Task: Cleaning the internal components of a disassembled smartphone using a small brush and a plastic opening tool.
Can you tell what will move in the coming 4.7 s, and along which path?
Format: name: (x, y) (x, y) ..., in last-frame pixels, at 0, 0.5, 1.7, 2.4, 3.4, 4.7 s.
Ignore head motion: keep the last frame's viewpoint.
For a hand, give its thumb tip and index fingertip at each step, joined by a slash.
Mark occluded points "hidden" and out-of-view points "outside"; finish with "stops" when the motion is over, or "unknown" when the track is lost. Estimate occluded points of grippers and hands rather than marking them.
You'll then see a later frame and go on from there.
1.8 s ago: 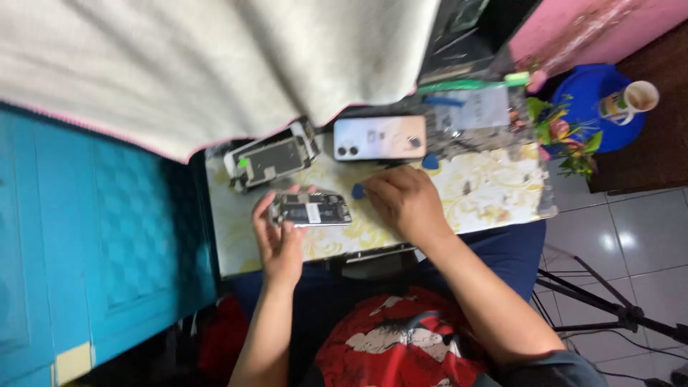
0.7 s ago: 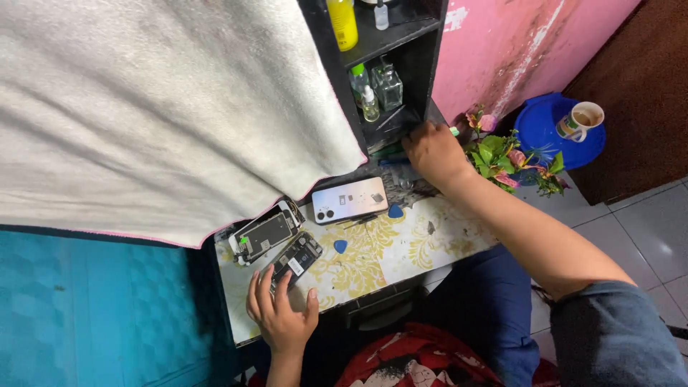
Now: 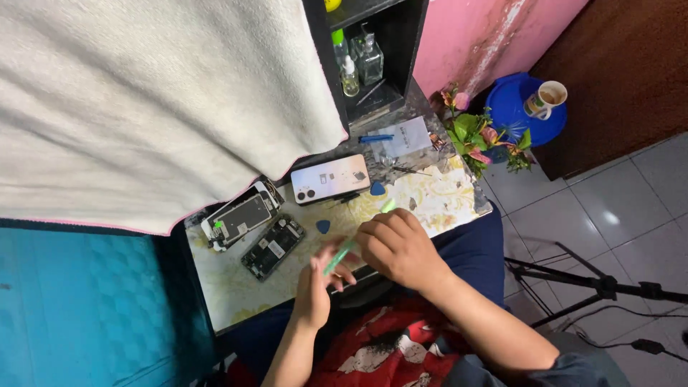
green toothbrush: (358, 239) (364, 226) (347, 268) (312, 282) (313, 279) (331, 245)
small translucent dropper bottle: hidden hidden hidden (325, 235) (314, 269) hidden
left hand: (312, 261)/(350, 240) (366, 276)/(372, 280) (303, 269)/(304, 268) (251, 279)/(253, 263) (302, 278)/(308, 262) (297, 271)/(288, 275)
right hand: (359, 243)/(359, 234) (356, 242)/(347, 257) outside/(420, 7) (314, 243)/(305, 231) (317, 261)/(318, 274) (291, 269)/(298, 263)

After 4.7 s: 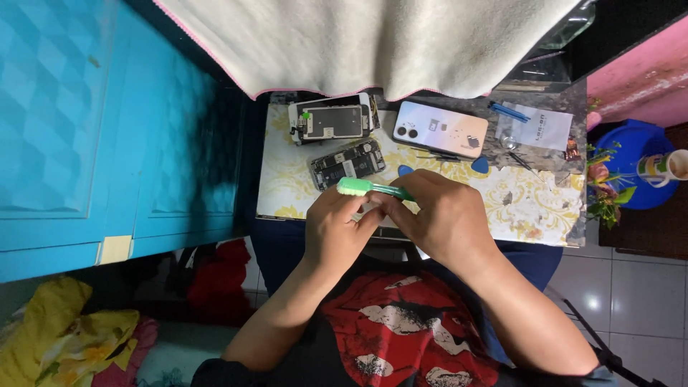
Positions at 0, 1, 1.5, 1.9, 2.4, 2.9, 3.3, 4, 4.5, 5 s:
green toothbrush: (392, 191) (419, 180) (434, 189) (437, 184) (411, 195) (411, 192) (408, 186) (390, 209) (392, 211) (391, 205)
small translucent dropper bottle: hidden (371, 196) (369, 197) (368, 198) (363, 204) (361, 201) (353, 192) hidden hidden hidden
left hand: (385, 199)/(375, 199) (382, 204)/(377, 194) (383, 202)/(374, 189) (378, 202)/(371, 189) (376, 203)/(368, 195) (375, 202)/(367, 193) (360, 193)/(357, 185) (356, 182)/(365, 174) (359, 183)/(370, 174) (363, 192)/(380, 186)
right hand: (385, 194)/(394, 193) (408, 188)/(397, 180) (429, 197)/(431, 188) (429, 188)/(433, 183) (408, 195)/(410, 192) (411, 188)/(411, 192) (414, 187)/(405, 186) (400, 214)/(382, 198) (401, 218)/(388, 199) (398, 212)/(387, 193)

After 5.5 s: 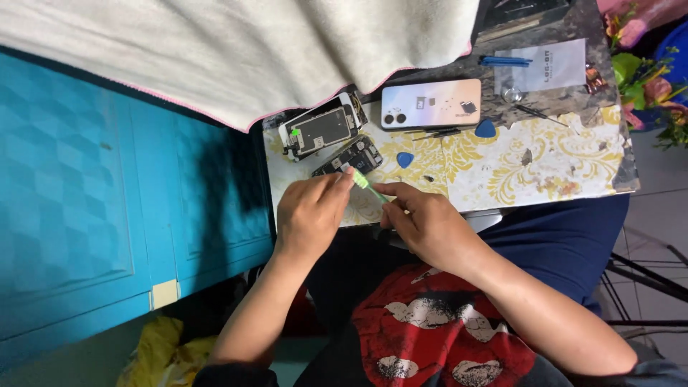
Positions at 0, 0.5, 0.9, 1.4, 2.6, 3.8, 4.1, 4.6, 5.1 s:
green toothbrush: (387, 201) (392, 202) (389, 199) (390, 199) (390, 197) (425, 190) (413, 197) (403, 191) (368, 202)
left hand: (347, 183)/(354, 173) (347, 185)/(355, 175) (355, 193)/(364, 186) (350, 182)/(351, 171) (348, 190)/(344, 174) (355, 196)/(354, 180) (353, 194)/(351, 180) (360, 195)/(358, 178) (368, 197)/(368, 179)
right hand: (390, 204)/(376, 187) (390, 205)/(378, 186) (387, 203)/(374, 186) (392, 204)/(379, 185) (390, 199)/(377, 181) (430, 187)/(425, 178) (428, 192)/(426, 187) (433, 176)/(432, 172) (419, 175)/(416, 169)

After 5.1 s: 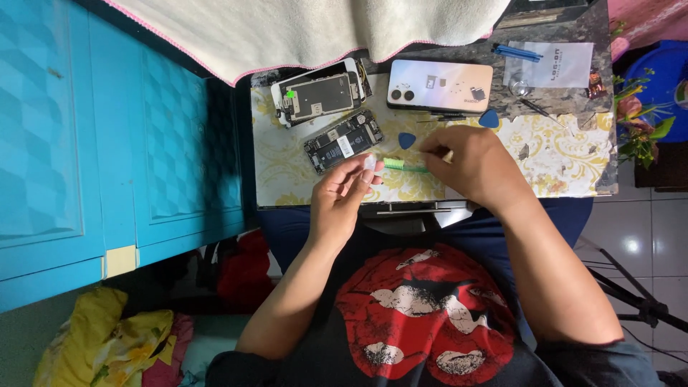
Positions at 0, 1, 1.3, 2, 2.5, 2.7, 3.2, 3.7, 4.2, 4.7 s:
small translucent dropper bottle: (369, 163) (376, 172) (379, 175) (383, 173) (384, 172) (381, 171) (379, 169) (382, 167) (424, 169) (497, 48)
small black bottle cap: hidden (382, 165) hidden hidden hidden hidden (388, 164) (392, 161) (440, 164) hidden
left hand: (371, 173)/(371, 155) (373, 180)/(377, 162) (379, 180)/(380, 162) (384, 178)/(387, 162) (385, 181)/(385, 165) (380, 181)/(378, 167) (379, 176)/(377, 160) (385, 181)/(376, 154) (405, 181)/(402, 145) (366, 171)/(357, 181)
right hand: (424, 157)/(421, 150) (392, 163)/(383, 157) (380, 168)/(376, 159) (386, 163)/(403, 169) (394, 150)/(407, 178) (390, 153)/(405, 179) (392, 144)/(406, 180) (398, 162)/(390, 148) (422, 176)/(419, 165) (495, 52)/(502, 39)

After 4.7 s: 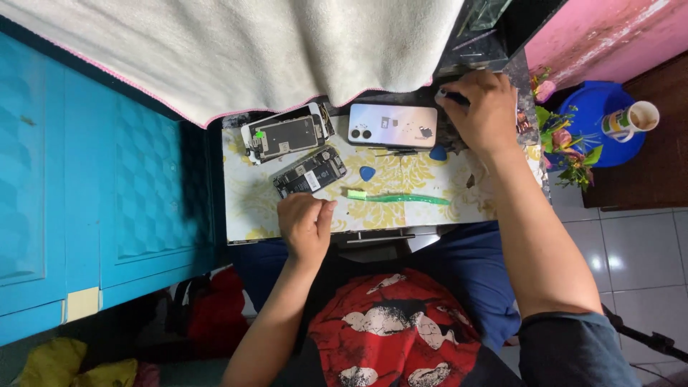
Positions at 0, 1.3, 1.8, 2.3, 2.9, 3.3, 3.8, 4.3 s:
opened smartphone body with exposed battery: (310, 175) (310, 175) (310, 175) (307, 180) (309, 195) (322, 206) (334, 210) (333, 210)
green toothbrush: (398, 198) (398, 198) (391, 202) (387, 201) (355, 170) (361, 182) (344, 179) (352, 183)
left hand: (332, 204)/(325, 213) (341, 202)/(336, 205) (308, 199)/(310, 208) (299, 204)/(267, 164) (308, 212)/(272, 165) (287, 177)/(316, 156) (300, 179)/(336, 160) (300, 179)/(334, 159)
right hand: (441, 98)/(445, 87) (414, 165)/(423, 173) (384, 205)/(384, 197) (388, 208)/(387, 199) (345, 171)/(346, 159) (365, 192)/(367, 178) (345, 178)/(354, 172) (354, 182)/(365, 177)

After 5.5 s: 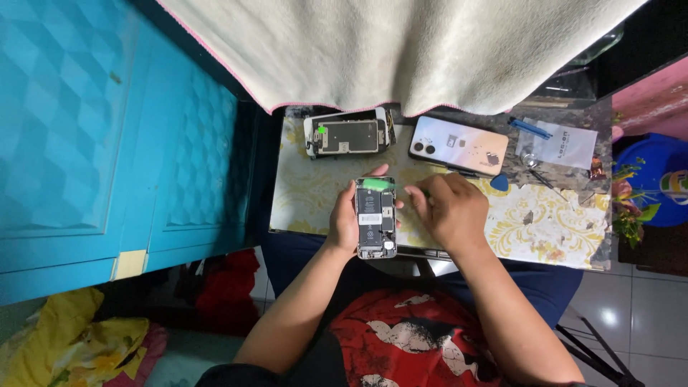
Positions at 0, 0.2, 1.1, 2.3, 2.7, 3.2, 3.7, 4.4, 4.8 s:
green toothbrush: (410, 190) (405, 198) (420, 199) (426, 213) (441, 209) (437, 210) (443, 208) (433, 210) (441, 207)
right hand: (408, 189)/(421, 187) (405, 197)/(416, 194) (430, 203)/(424, 198) (434, 218)/(428, 213) (452, 212)/(445, 204) (449, 218)/(443, 206) (452, 214)/(450, 206) (445, 215)/(441, 215) (452, 208)/(448, 211)

